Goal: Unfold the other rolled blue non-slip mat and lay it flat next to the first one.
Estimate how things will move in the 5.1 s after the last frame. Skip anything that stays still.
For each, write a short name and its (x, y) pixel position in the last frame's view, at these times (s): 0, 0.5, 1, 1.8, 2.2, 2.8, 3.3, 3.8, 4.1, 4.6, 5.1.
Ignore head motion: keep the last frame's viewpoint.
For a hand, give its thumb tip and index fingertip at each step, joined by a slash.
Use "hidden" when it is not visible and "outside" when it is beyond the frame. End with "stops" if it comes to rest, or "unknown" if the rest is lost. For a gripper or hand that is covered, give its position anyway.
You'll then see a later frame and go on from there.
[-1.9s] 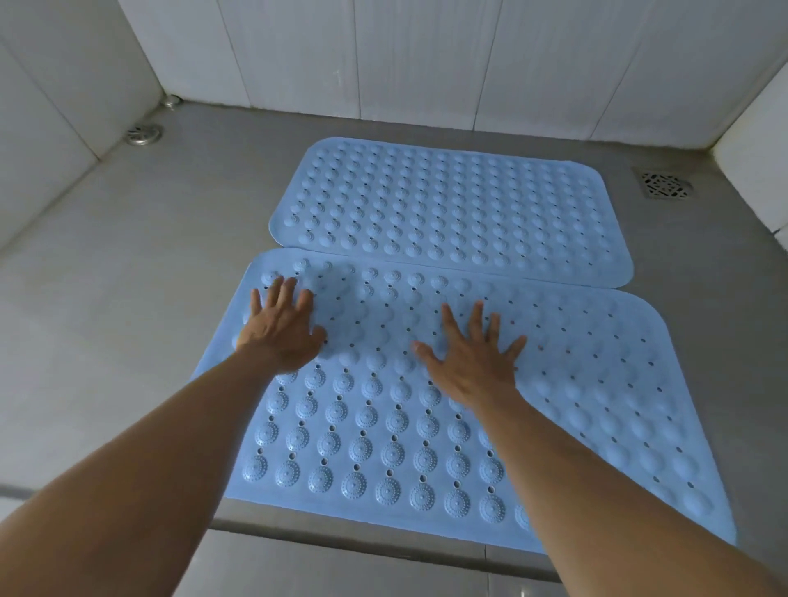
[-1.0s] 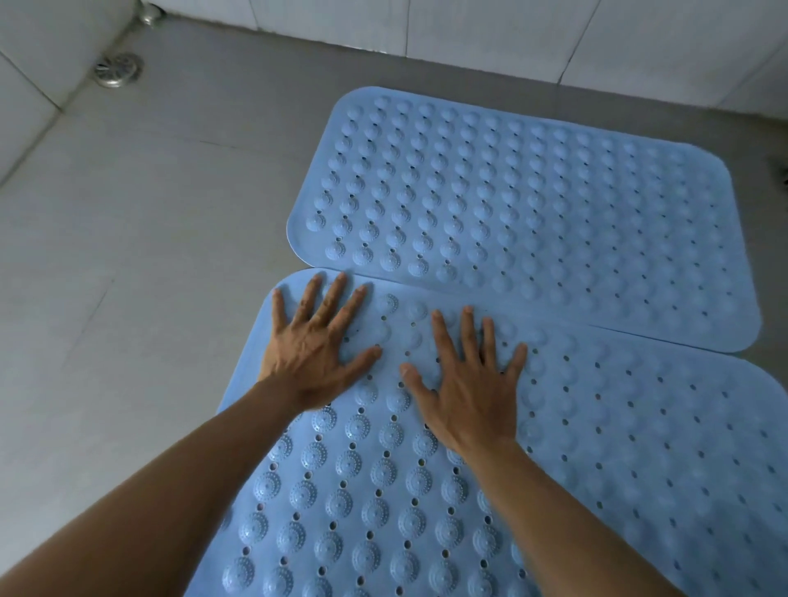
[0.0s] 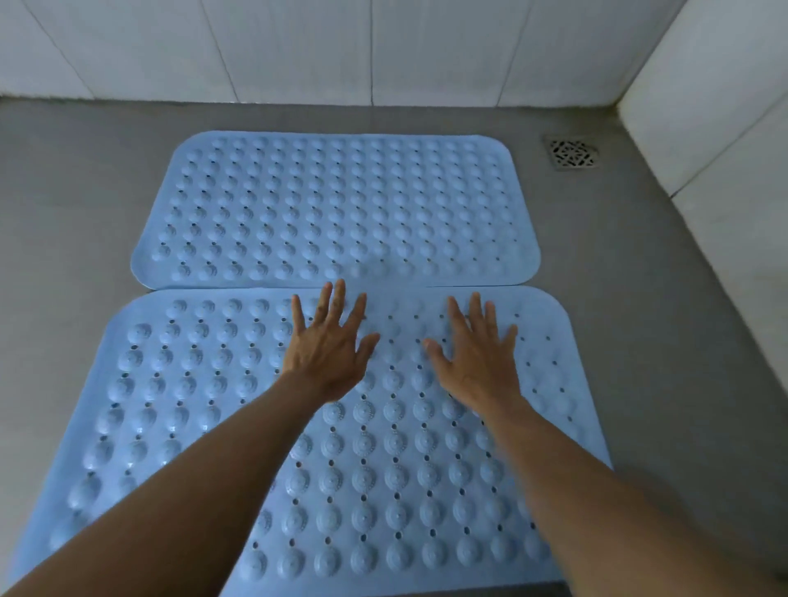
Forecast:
left hand: (376, 330)/(361, 290) (432, 342)/(416, 297) (427, 342)/(414, 299) (183, 459)/(171, 404) (188, 471)/(165, 411) (226, 464)/(215, 407) (450, 450)/(439, 390) (464, 452)/(450, 391) (462, 451)/(450, 391) (458, 411)/(445, 354) outside
right hand: (430, 337)/(453, 297) (472, 340)/(497, 299) (468, 338)/(491, 297) (226, 478)/(256, 408) (216, 478)/(245, 411) (288, 465)/(298, 404) (470, 446)/(491, 388) (485, 447)/(499, 393) (485, 446)/(497, 394) (498, 416)/(506, 363) outside

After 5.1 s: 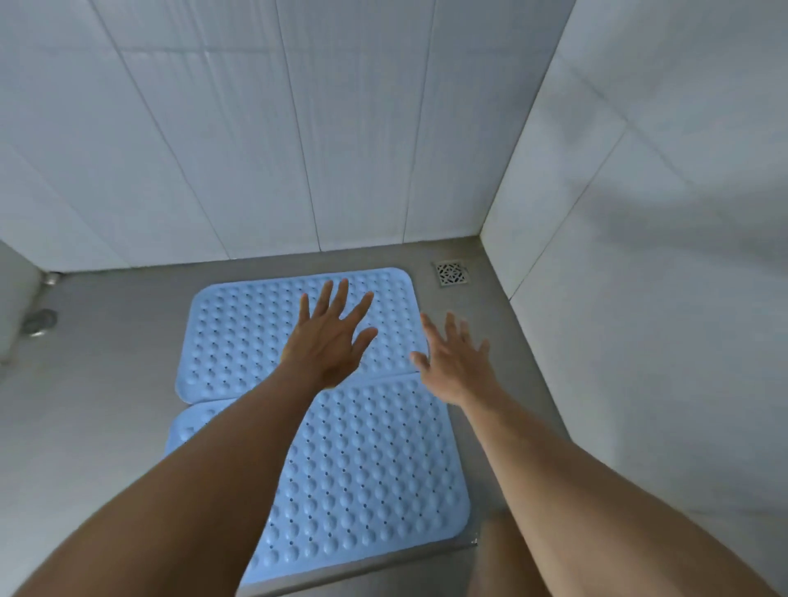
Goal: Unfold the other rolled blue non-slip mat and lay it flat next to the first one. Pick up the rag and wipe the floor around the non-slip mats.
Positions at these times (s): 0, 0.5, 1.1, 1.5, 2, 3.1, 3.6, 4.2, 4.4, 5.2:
black and white plaid rag: hidden outside outside outside outside outside outside (222, 136) (229, 202) (239, 273)
left hand: (372, 325)/(368, 288) outside unknown
right hand: (415, 346)/(426, 308) outside unknown

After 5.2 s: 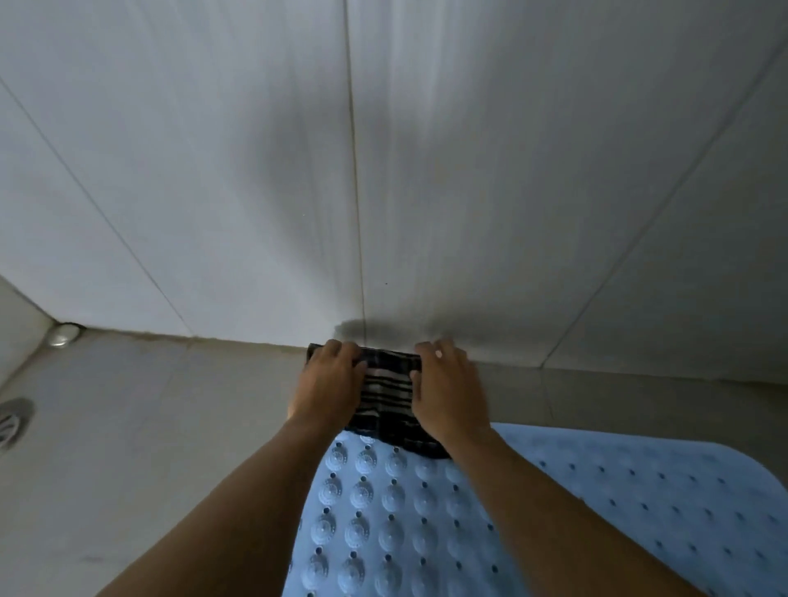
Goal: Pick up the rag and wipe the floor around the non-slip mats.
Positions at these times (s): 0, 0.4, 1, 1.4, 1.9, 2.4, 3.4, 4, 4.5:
black and white plaid rag: (387, 394) (386, 390) (459, 394) (519, 401) (612, 405) (641, 410) (760, 451) outside outside
left hand: (361, 356)/(357, 349) (372, 384)/(357, 349) (452, 391)/(425, 356) (506, 398)/(487, 362) (603, 406)/(575, 370) (636, 413)/(609, 374) (751, 434)/(740, 401) outside outside
right hand: (416, 372)/(419, 350) (392, 396)/(403, 362) (473, 400)/(474, 365) (541, 405)/(538, 370) (635, 409)/(627, 374) (665, 413)/(661, 379) (786, 473)/outside outside outside

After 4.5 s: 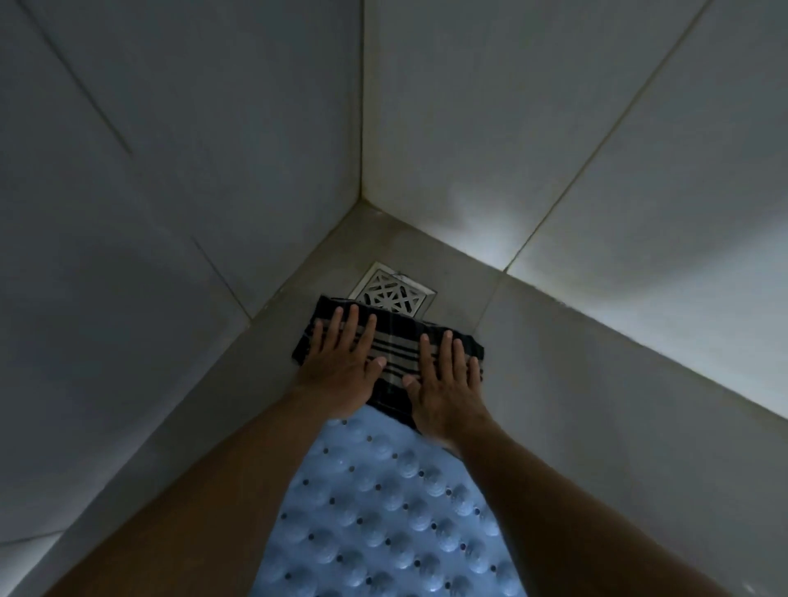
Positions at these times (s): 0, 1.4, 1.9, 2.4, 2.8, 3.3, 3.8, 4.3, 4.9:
black and white plaid rag: (392, 356) (454, 357) (441, 355) (499, 374) (558, 401) (625, 440) (624, 443) (690, 479) outside
left hand: (382, 353)/(371, 312) (447, 361)/(403, 337) (441, 362)/(405, 341) (500, 381)/(461, 367) (563, 411)/(523, 400) (636, 458)/(594, 446) (638, 458)/(591, 447) (708, 497)/(662, 486) outside/(765, 550)
right hand: (407, 375)/(429, 335) (483, 354)/(456, 308) (459, 350)/(433, 317) (519, 365)/(488, 338) (574, 387)/(542, 363) (639, 425)/(602, 392) (637, 427)/(606, 395) (704, 465)/(668, 428) outside/(766, 492)

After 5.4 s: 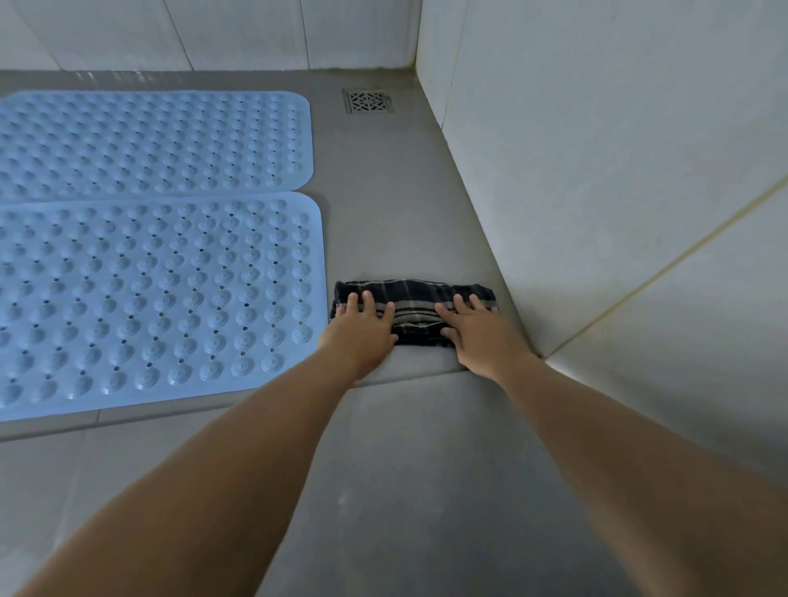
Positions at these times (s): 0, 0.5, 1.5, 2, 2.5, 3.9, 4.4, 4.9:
black and white plaid rag: (415, 313) (412, 360) (408, 399) (360, 419) (250, 439) outside outside outside
left hand: (390, 331)/(386, 296) (387, 374)/(380, 358) (400, 407)/(383, 359) (351, 436)/(332, 383) (231, 456)/(211, 410) outside outside outside
right hand: (446, 327)/(438, 301) (444, 365)/(456, 378) (426, 398)/(422, 361) (378, 425)/(381, 380) (258, 447)/(280, 402) outside outside outside

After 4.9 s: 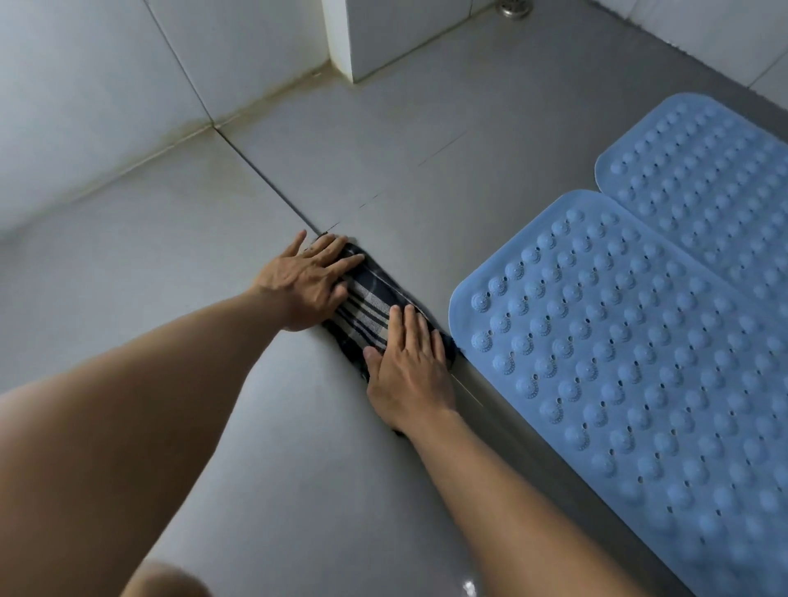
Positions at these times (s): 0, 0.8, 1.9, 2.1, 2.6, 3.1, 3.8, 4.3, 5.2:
black and white plaid rag: (371, 318) (401, 212) (464, 161) (479, 159) (514, 134) (553, 108) (609, 70) (632, 61) hidden
left hand: (348, 278)/(361, 248) (386, 187)/(398, 156) (446, 142)/(457, 114) (464, 138)/(472, 113) (502, 120)/(514, 93) (539, 89)/(552, 67) (601, 45)/(610, 30) (622, 30)/(629, 16) unknown
right hand: (372, 343)/(401, 303) (407, 237)/(434, 199) (477, 161)/(513, 151) (491, 160)/(526, 150) (524, 139)/(559, 131) (567, 110)/(595, 100) (633, 75)/(650, 63) (665, 71)/(685, 52) unknown

